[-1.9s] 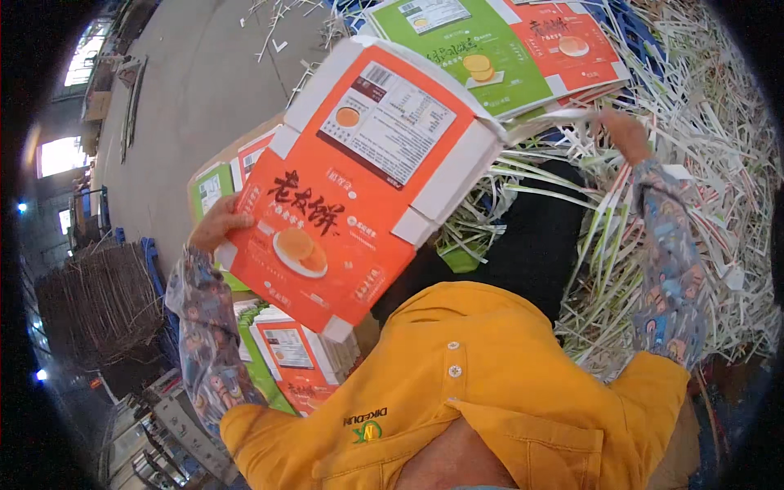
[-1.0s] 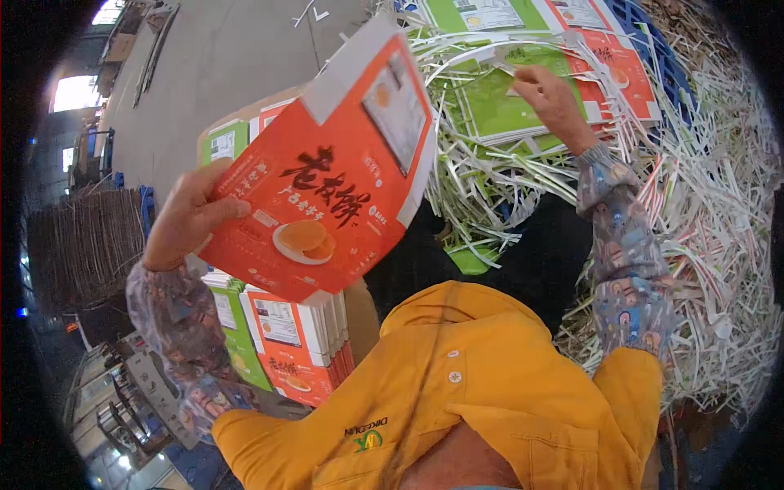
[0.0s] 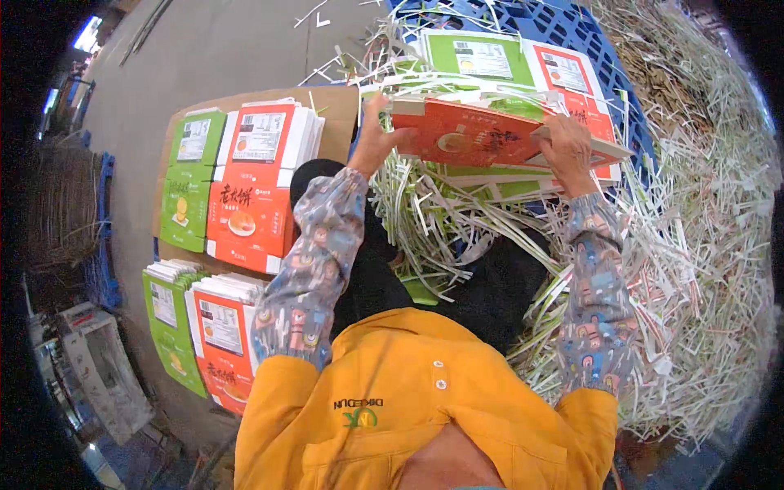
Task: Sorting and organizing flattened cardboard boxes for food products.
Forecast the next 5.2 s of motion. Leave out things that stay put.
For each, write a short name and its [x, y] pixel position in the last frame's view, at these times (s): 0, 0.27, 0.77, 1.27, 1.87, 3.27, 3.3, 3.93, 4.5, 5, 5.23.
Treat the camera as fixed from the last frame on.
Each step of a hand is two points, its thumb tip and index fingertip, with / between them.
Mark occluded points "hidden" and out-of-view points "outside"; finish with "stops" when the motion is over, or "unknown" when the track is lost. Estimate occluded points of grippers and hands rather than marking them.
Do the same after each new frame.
bundle of orange box blanks: [488, 135] [497, 138] [442, 79] [213, 161] [271, 183] [258, 182] stops
bunch of white paper trim strips: [453, 88] [453, 88] [453, 88] [453, 88] [453, 88] [402, 165] [400, 165] [677, 279] hidden hidden hidden
left hand: [416, 129]/[393, 95] [440, 133]/[430, 113] [344, 139]/[340, 121] [197, 251]/[188, 244] [259, 247]/[258, 248] [311, 197]/[308, 183] [309, 199]/[306, 184] [434, 161]/[434, 147] [454, 180]/[454, 169] stops
right hand: [541, 140]/[546, 123] [539, 141]/[548, 131] [521, 39]/[519, 18] unknown

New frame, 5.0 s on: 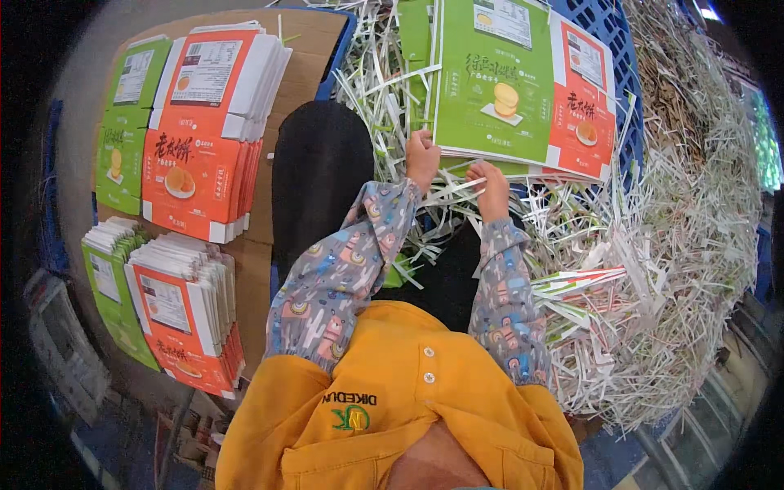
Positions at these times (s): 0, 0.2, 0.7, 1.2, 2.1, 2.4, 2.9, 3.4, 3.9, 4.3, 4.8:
left hand: [434, 147]/[428, 133] [434, 143]/[432, 133] [438, 138]/[439, 132] [442, 126]/[447, 125] [442, 152]/[443, 142] [424, 146]/[419, 136] [437, 151]/[437, 142] [454, 151]/[454, 147] [430, 144]/[428, 135] [438, 131]/[438, 128] [455, 118]/[460, 117]
right hand: [486, 163]/[481, 168] [478, 151]/[470, 155] [490, 146]/[481, 146] [480, 141]/[476, 144] [487, 148]/[483, 151] [504, 145]/[499, 144] [493, 149]/[488, 149] [501, 152]/[495, 154] [507, 142]/[498, 139] [489, 137]/[483, 135] [520, 123]/[518, 119]

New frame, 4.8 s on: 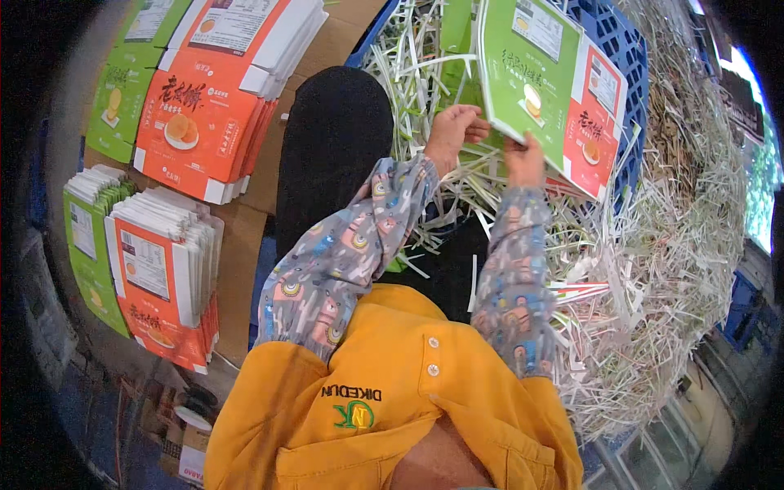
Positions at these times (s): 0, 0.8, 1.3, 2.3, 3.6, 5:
bundle of green box blanks: [530, 76] [493, 124] [502, 135] [515, 142] [512, 170] [515, 180]
bundle of orange box blanks: [594, 119] [584, 149] [592, 166] [591, 192] [586, 184] [587, 181]
left hand: [479, 114]/[481, 114] [466, 176]/[463, 168] [466, 172]/[463, 165] [473, 167]/[469, 155] [357, 144]/[365, 135] [342, 106]/[345, 90]
right hand: [532, 130]/[530, 126] [491, 206]/[486, 194] [509, 218]/[499, 211] [510, 273]/[524, 265] [534, 243]/[532, 231] [547, 265]/[540, 253]

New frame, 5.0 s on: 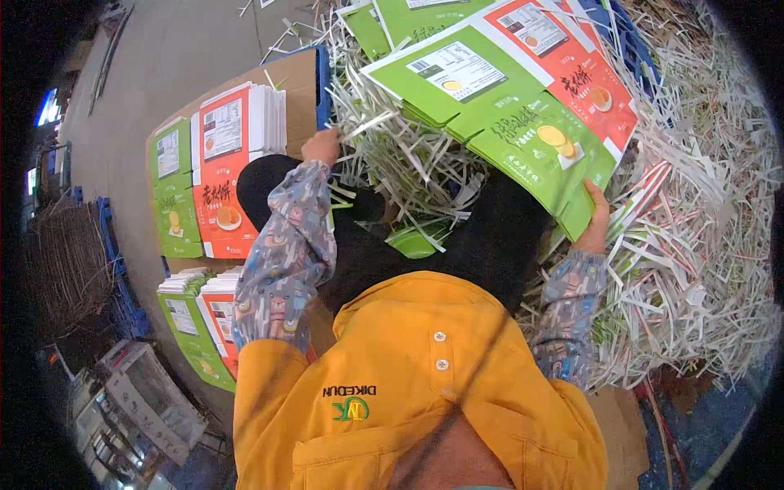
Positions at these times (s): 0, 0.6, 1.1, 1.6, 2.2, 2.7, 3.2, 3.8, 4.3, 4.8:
bundle of green box blanks: [505, 116] [501, 117] [499, 127] [518, 133] [520, 122] [520, 126] [493, 106] [425, 114] [420, 115] [373, 127]
bundle of orange box blanks: [568, 71] [558, 59] [556, 54] [533, 92] [542, 58] [524, 40] [552, 47] [545, 69] [574, 60] [528, 75]
left hand: [339, 144]/[336, 132] [387, 77]/[389, 87] [374, 70]/[369, 72] [351, 56]/[340, 61] [380, 75]/[382, 65] [319, 43]/[324, 28] [352, 123]/[351, 129] [408, 165]/[410, 155] [393, 154]/[393, 144] [304, 154]/[314, 138]
right hand: [588, 181]/[577, 173] [583, 186]/[572, 179] [578, 199]/[574, 190] [584, 186]/[575, 181] [615, 191]/[603, 184] [622, 193]/[608, 183] [582, 188]/[573, 174] [579, 166]/[579, 166] [561, 123]/[558, 117] [560, 166]/[560, 151]

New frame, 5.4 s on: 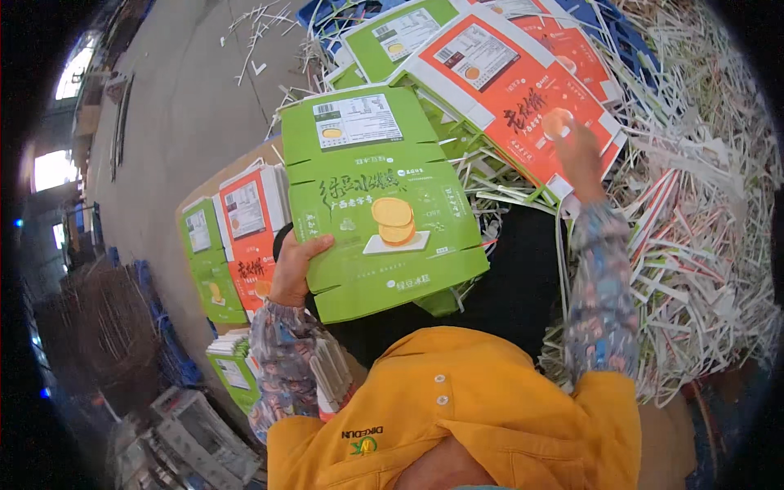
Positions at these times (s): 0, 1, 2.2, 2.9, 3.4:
bundle of green box blanks: [376, 196] [229, 290] [442, 150] [425, 153] [429, 158]
left hand: [330, 242]/[333, 221] [205, 380]/[197, 354] [359, 166]/[317, 136] [309, 151]/[321, 144] [357, 170]/[350, 158]
right hand: [555, 132]/[561, 123] [452, 105]/[460, 86] [482, 130]/[472, 103] [472, 132]/[472, 110] [462, 125]/[465, 109]

